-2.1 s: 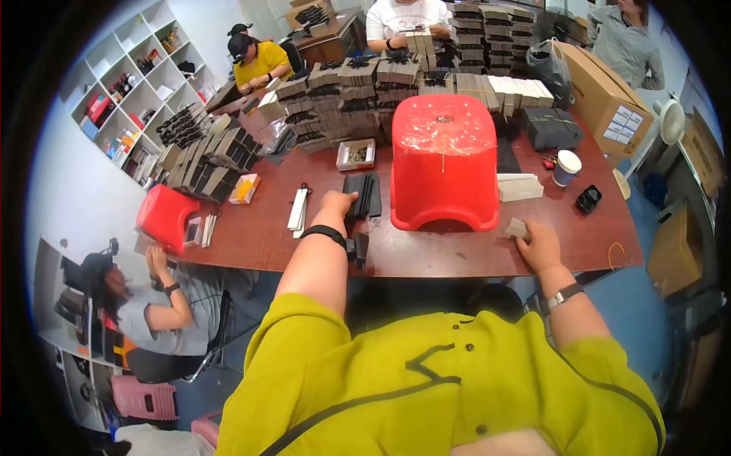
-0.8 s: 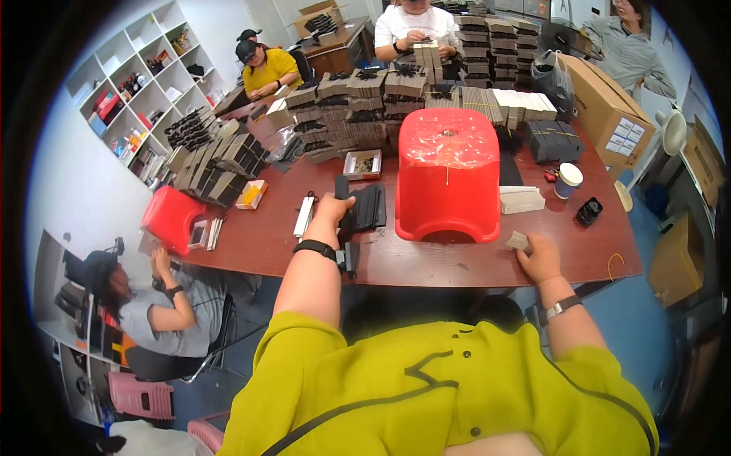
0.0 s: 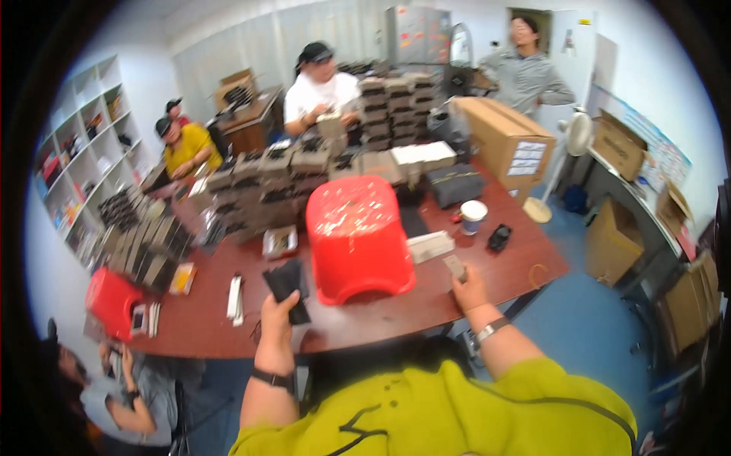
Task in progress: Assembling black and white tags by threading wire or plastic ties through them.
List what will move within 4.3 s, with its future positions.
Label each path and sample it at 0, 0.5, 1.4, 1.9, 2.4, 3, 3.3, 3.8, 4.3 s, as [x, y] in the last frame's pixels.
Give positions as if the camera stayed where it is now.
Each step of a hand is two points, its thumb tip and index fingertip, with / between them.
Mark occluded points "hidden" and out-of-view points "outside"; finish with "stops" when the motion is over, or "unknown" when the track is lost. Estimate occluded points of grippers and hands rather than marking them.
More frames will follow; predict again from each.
bunch of black tags: [286, 291] [325, 296] [318, 308] [341, 281] [349, 268] [330, 285] [352, 266] [342, 264] [346, 264]
bunch of off-white tags: [456, 268] [451, 273] [449, 275] [465, 267] [430, 273] [381, 255] [401, 276] [400, 277] [392, 271]
left hand: [298, 296]/[293, 286] [339, 305]/[328, 297] [332, 312]/[322, 301] [355, 290]/[339, 272] [363, 272]/[350, 260] [347, 288]/[335, 279] [365, 274]/[350, 257] [356, 266]/[342, 254] [359, 269]/[350, 254]
right hand: [452, 276]/[460, 264] [446, 280]/[455, 271] [444, 283]/[454, 272] [458, 271]/[461, 266] [420, 281]/[425, 267] [369, 261]/[377, 250] [386, 283]/[393, 274] [391, 284]/[397, 270] unknown

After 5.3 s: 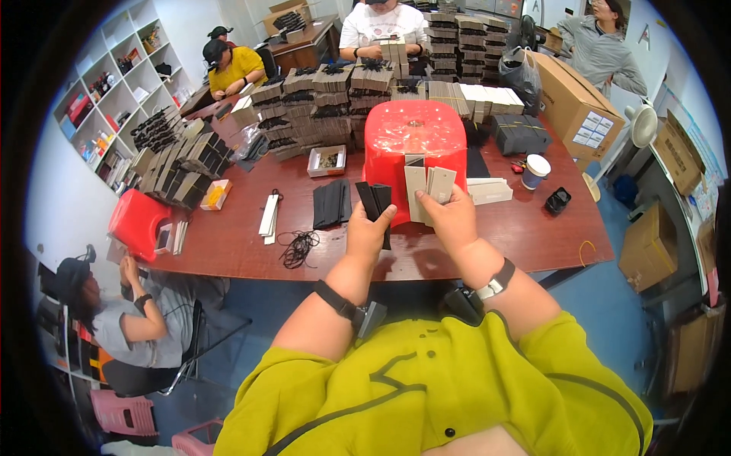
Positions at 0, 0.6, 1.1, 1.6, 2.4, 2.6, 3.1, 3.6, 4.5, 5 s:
bunch of black tags: [375, 204] [386, 196] [389, 189] [372, 193] [369, 198] [373, 197] [385, 183] [385, 187] [384, 205] [380, 207]
bunch of off-white tags: [432, 190] [451, 197] [450, 200] [443, 187] [437, 185] [439, 182] [449, 206] [456, 203] [435, 186] [451, 193]
left hand: [394, 206]/[384, 200] [406, 199]/[397, 188] [414, 191]/[404, 180] [397, 191]/[384, 186] [389, 195]/[375, 190] [395, 195]/[380, 190] [410, 183]/[397, 178] [410, 186]/[396, 181] [402, 201]/[394, 193] [393, 196]/[388, 193]
right hand: [419, 194]/[422, 185] [434, 193]/[438, 189] [438, 201]/[442, 190] [424, 189]/[433, 178] [423, 184]/[426, 181] [425, 178]/[428, 179] [443, 200]/[448, 189] [450, 204]/[456, 189] [428, 186]/[437, 173] [440, 188]/[449, 179]

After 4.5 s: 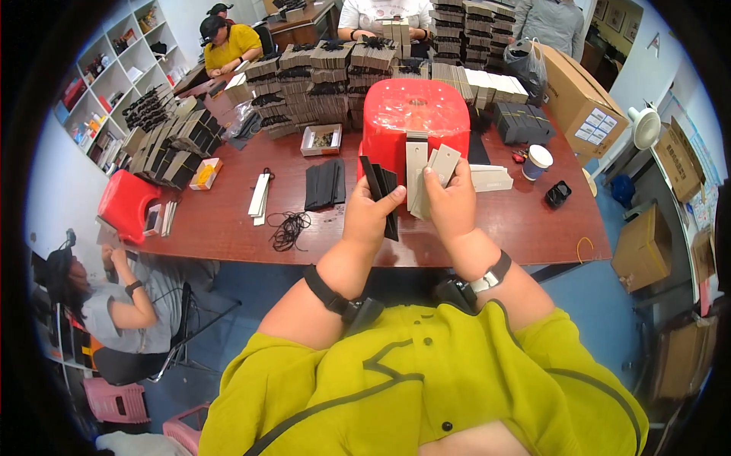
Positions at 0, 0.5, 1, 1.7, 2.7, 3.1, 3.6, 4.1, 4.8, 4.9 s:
bunch of black tags: [382, 188] [377, 189] [398, 165] [368, 169] [371, 176] [392, 158] [385, 160] [364, 184] [390, 159] [392, 160]
bunch of off-white tags: [436, 171] [452, 179] [455, 190] [431, 168] [425, 162] [433, 180] [425, 179] [409, 168] hidden hidden
left hand: [400, 184]/[392, 176] [392, 179]/[385, 175] [418, 166]/[408, 154] [389, 170]/[378, 168] [384, 177]/[369, 168] [405, 163]/[387, 144] [401, 161]/[388, 152] [379, 185]/[372, 177] [403, 160]/[393, 148] [405, 162]/[395, 149]
right hand: [429, 170]/[438, 157] [441, 173]/[451, 165] [448, 190]/[453, 178] [427, 165]/[433, 153] [420, 155]/[427, 151] [428, 171]/[428, 174] [426, 175]/[426, 173] [410, 158]/[412, 165] [435, 173]/[433, 168] [424, 171]/[424, 166]

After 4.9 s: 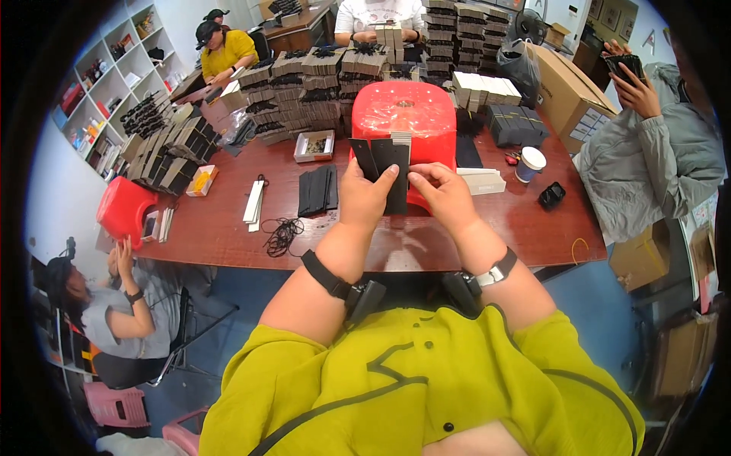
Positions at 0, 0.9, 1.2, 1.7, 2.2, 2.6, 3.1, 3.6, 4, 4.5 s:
bunch of black tags: [382, 165] [351, 178] [354, 184] [342, 200] [346, 204] [353, 203] [355, 198] [380, 165] stops
single off-white tag: hidden hidden hidden hidden [471, 186] [437, 185] [403, 164] hidden hidden hidden
left hand: [394, 168]/[385, 155] [362, 173]/[348, 165] [363, 179]/[351, 172] [350, 194]/[340, 186] [355, 198]/[343, 189] [362, 199]/[350, 190] [366, 197]/[354, 184] [393, 165]/[380, 151] stops
right hand: [414, 176]/[414, 171] [406, 169]/[407, 172] [411, 167]/[416, 178] [475, 195]/[476, 165] [477, 197]/[477, 180] [439, 178]/[440, 176] [409, 160]/[420, 177] [436, 183]/[443, 193] [476, 198]/[478, 183] [482, 190]/[484, 186]

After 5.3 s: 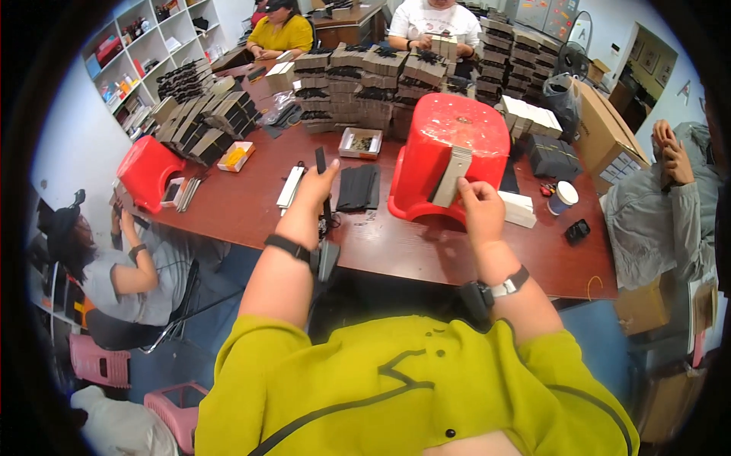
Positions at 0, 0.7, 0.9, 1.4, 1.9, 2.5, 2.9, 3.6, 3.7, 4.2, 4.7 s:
bunch of black tags: [322, 171] [358, 177] hidden hidden hidden hidden hidden hidden hidden hidden hidden
bundle of tags with black cords: [290, 188] [290, 188] [290, 188] [290, 188] [294, 181] [376, 208] [402, 227] [425, 275] [418, 279] [363, 210] [295, 182]
left hand: [344, 162]/[337, 173] [384, 187]/[348, 174] [368, 186]/[342, 170] [340, 170]/[312, 158] [303, 196]/[296, 195] [384, 209]/[373, 201] [406, 237]/[401, 227] [399, 288]/[398, 266] [392, 293]/[391, 269] [349, 227]/[350, 207] [300, 188]/[283, 190]
right hand: [464, 184]/[463, 197] [487, 253]/[485, 256] [482, 254]/[481, 257] [482, 254]/[482, 258] [483, 254]/[482, 258] [471, 255]/[470, 260] [477, 254]/[477, 258] [422, 289]/[413, 270] [424, 292]/[414, 284] [437, 250]/[434, 246] [443, 254]/[441, 253]

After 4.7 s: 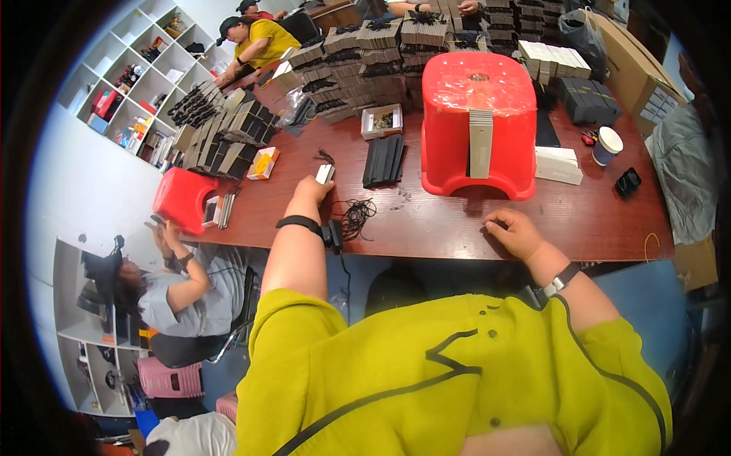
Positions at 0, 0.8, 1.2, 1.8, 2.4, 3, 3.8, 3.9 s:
thin black cord tie: hidden hidden hidden [357, 198] [333, 166] [446, 221] [481, 218] [482, 218]
left hand: [333, 178]/[317, 184] [398, 166]/[365, 160] [377, 164]/[359, 159] [353, 191]/[351, 190] [321, 145]/[323, 144] [417, 223]/[417, 221] [396, 206]/[390, 204] [397, 206]/[390, 205]

